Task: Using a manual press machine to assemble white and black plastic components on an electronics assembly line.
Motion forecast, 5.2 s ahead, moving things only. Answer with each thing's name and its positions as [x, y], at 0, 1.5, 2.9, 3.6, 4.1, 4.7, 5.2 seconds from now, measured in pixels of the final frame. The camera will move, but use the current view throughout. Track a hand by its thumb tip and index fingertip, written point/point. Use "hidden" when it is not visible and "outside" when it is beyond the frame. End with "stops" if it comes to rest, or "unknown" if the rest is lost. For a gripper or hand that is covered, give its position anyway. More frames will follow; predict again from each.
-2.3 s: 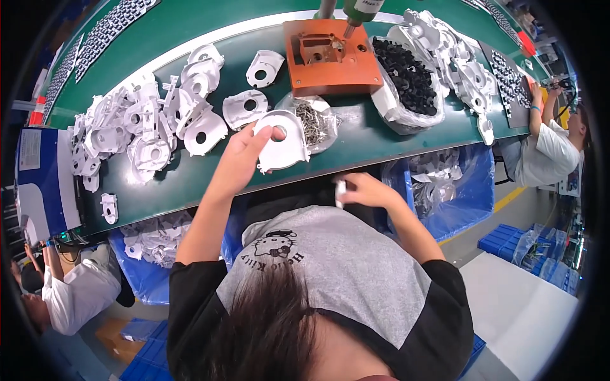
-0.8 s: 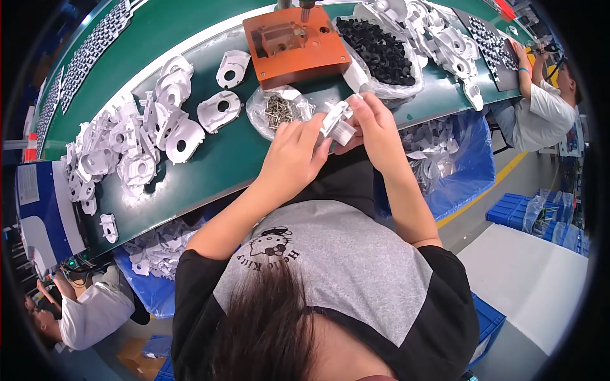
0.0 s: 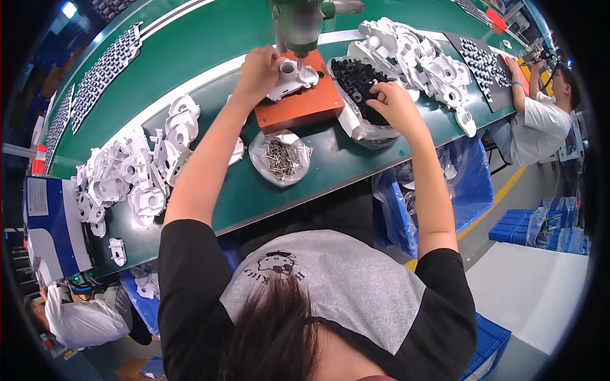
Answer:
white plastic housing with tube: [291, 78] [218, 87] [217, 95] [212, 95] [227, 84] [241, 72] [245, 67]
left hand: [281, 58]/[275, 60] [281, 99]/[291, 88] [280, 101]/[289, 88] [280, 101]/[289, 88] [301, 113]/[290, 84] [303, 120]/[291, 92] [297, 121]/[285, 95]
right hand: [371, 102]/[374, 93] [306, 89]/[306, 80] [290, 141]/[285, 136] [309, 70]/[314, 63] [316, 95]/[305, 77] outside [480, 56]/[499, 70]

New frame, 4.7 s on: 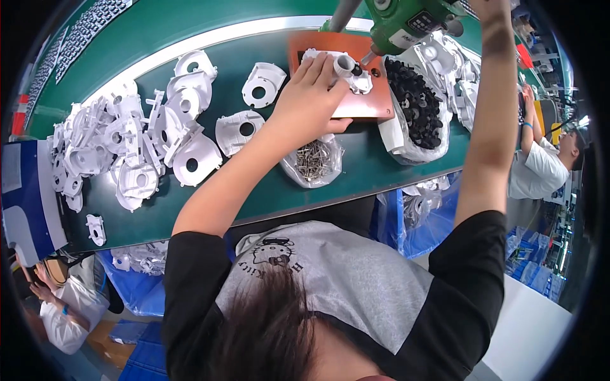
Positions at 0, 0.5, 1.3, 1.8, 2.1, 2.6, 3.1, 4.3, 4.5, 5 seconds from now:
white plastic cover with round hole: hidden hidden [309, 57] [145, 31] stops
white plastic housing with tube: [345, 70] [377, 80] [314, 47] [144, 26] stops
white plastic cover with round hole: [194, 65] [194, 65] [199, 69] [203, 72] [201, 63] [341, 90] [360, 113] [378, 169] [385, 135] [352, 81]
white plastic housing with tube: hidden hidden hidden [473, 91] [492, 85] [384, 87] [361, 94] [365, 150] [366, 112] [341, 68]
left hand: [341, 117]/[339, 84] [335, 117]/[330, 85] [250, 32]/[249, 31] [202, 85]/[200, 61] [194, 56]/[187, 52] [304, 40]/[287, 40] [325, 71]/[332, 78] [337, 158]/[365, 133] [333, 128]/[342, 111] [328, 84]/[333, 78]

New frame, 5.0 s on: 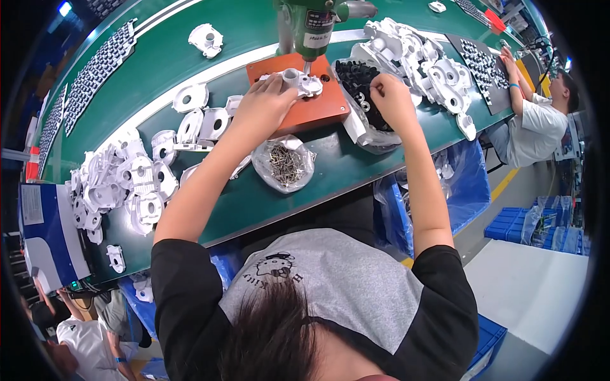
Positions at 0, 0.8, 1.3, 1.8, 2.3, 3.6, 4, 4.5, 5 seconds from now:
white plastic cover with round hole: [294, 89] hidden hidden hidden hidden hidden hidden [206, 84] [192, 43]
white plastic housing with tube: [294, 82] [272, 88] [271, 93] [271, 90] [273, 88] [292, 62] [294, 86] [209, 75] [196, 43]
press lever handle: hidden hidden hidden hidden hidden [430, 48] outside hidden hidden
left hand: [286, 99]/[289, 92] [292, 109]/[288, 93] [283, 104]/[288, 91] [290, 108]/[289, 93] [297, 115]/[286, 95] [287, 109]/[278, 92] [286, 95]/[278, 74] [203, 65]/[206, 60] [182, 93]/[175, 91]
right hand: [374, 88]/[374, 86] [307, 92]/[304, 79] [291, 161]/[291, 155] [307, 117]/[306, 115] [315, 73]/[315, 71] [489, 111]/[478, 115] outside [419, 42]/[415, 28] [427, 82]/[424, 68]

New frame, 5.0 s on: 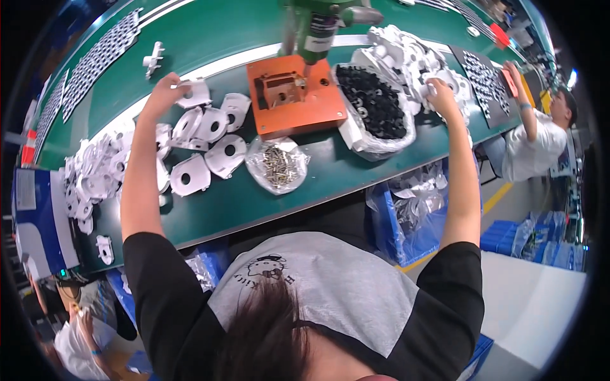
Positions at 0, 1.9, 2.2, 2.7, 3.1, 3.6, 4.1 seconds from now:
white plastic cover with round hole: [193, 92] [346, 144] [313, 130] [294, 90] [295, 91] hidden hidden
white plastic housing with tube: [436, 89] [353, 139] [314, 120] [296, 84] stops
small black plastic clip: hidden hidden hidden hidden [336, 78] [311, 82] [310, 83]
left hand: [184, 85]/[177, 83] [320, 132]/[329, 107] [280, 132]/[289, 116] [286, 99]/[289, 92] [297, 117]/[292, 96] [293, 110]/[293, 93] [287, 107]/[292, 95]
right hand: [430, 94]/[428, 79] [342, 107]/[334, 89] [352, 134]/[344, 123] [387, 115]/[393, 110] [342, 85]/[343, 78] [314, 98]/[314, 87] [283, 171]/[283, 165]

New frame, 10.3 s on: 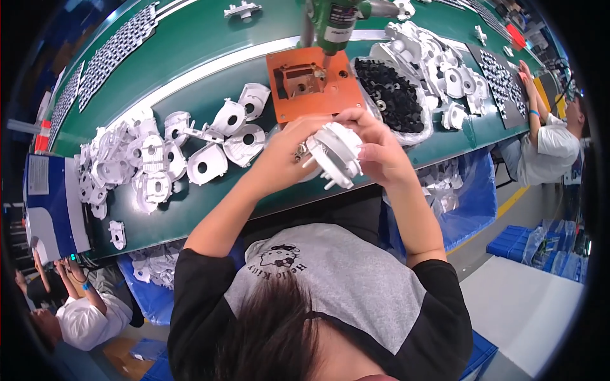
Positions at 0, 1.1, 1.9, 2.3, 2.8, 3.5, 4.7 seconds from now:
white plastic cover with round hole: [330, 158] [314, 83] [312, 82] hidden hidden hidden hidden
white plastic housing with tube: [342, 146] [312, 76] stops
small black plastic clip: hidden hidden [383, 101] [336, 68] [327, 71] [318, 75] [318, 75]
left hand: [322, 157]/[330, 122] [304, 96]/[298, 77] [322, 120]/[309, 87] [320, 120]/[310, 88] [319, 119]/[312, 87] [301, 99]/[307, 87] [305, 100]/[308, 85]
right hand: [353, 151]/[338, 115] [425, 138]/[418, 132] [383, 110]/[386, 99] [345, 69]/[342, 64] [333, 73]/[337, 70] [327, 92]/[329, 88] [306, 144]/[306, 143]

